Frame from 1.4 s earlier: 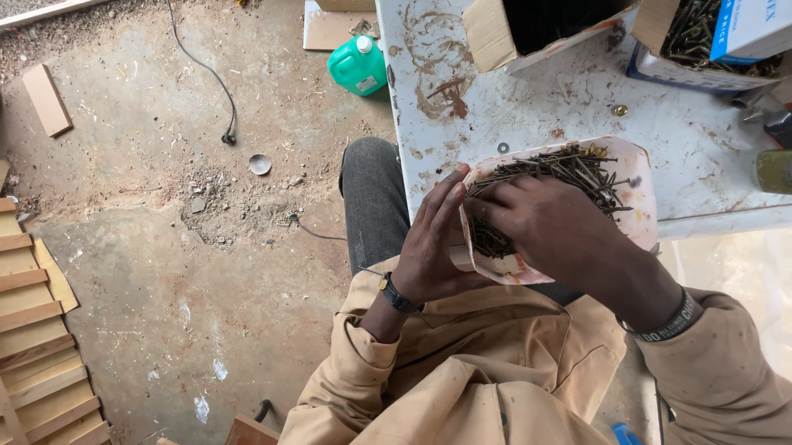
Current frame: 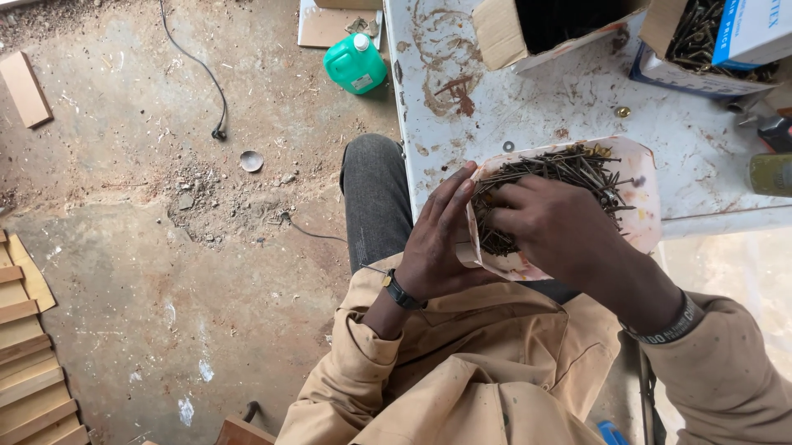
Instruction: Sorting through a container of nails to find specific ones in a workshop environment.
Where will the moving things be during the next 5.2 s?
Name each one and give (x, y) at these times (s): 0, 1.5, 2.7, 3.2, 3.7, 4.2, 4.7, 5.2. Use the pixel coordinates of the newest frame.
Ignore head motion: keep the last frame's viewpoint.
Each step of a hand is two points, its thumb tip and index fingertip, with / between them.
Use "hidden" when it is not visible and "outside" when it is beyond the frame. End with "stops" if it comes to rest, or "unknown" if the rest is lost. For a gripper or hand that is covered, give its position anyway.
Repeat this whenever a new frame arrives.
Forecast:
small silver nail: hidden hidden (514, 217) (528, 255) (536, 282) (584, 322) (624, 348) (619, 377)
left hand: (514, 276)/(470, 182) (504, 279)/(471, 186) (505, 296)/(456, 186) (537, 270)/(541, 241) (538, 284)/(551, 274) (588, 332)/(606, 323) (637, 379)/(658, 362) (666, 415)/(691, 407)
right hand: (515, 222)/(495, 222) (517, 223)/(524, 227) (529, 224)/(532, 221) (526, 261)/(520, 252) (531, 298)/(529, 291) (570, 328)/(559, 324) (600, 354)/(570, 354) (596, 350)/(589, 364)

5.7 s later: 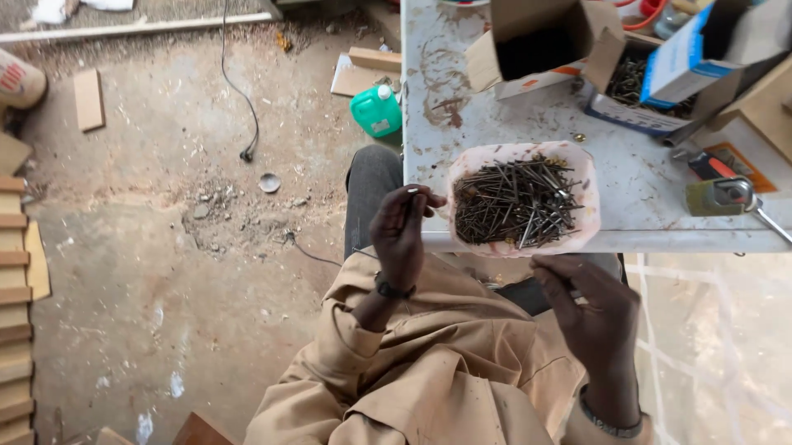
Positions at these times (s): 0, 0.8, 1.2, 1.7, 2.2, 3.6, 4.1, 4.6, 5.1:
small silver nail: (413, 192) (423, 198) (422, 214) (434, 235) (441, 237) (435, 237) (438, 239) (440, 238) hidden
left hand: (421, 199)/(423, 193) (424, 202)/(427, 193) (420, 218)/(427, 213) (437, 239)/(447, 246) (440, 241)/(453, 243) (440, 239)/(445, 249) (444, 242)/(445, 251) (441, 241)/(443, 249) (438, 243)/(444, 244)
right hand: (541, 270)/(536, 261) (498, 238)/(497, 231) (485, 242)/(478, 192) (480, 239)/(470, 193) (463, 240)/(450, 192) (454, 266)/(440, 230) (442, 256)/(443, 236) (448, 246)/(456, 234) (435, 232)/(463, 252)

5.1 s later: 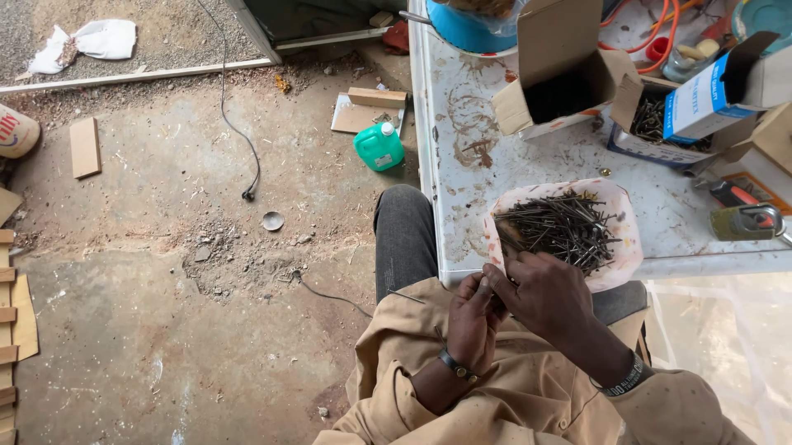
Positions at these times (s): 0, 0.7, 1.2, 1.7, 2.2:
left hand: (489, 279)/(495, 280) (493, 281)/(498, 284) (517, 296)/(521, 301) (512, 295)/(520, 291) (508, 281)/(512, 291)
right hand: (491, 269)/(518, 286) (498, 259)/(529, 283) (495, 259)/(529, 283) (499, 260)/(528, 282) (523, 222)/(569, 244)

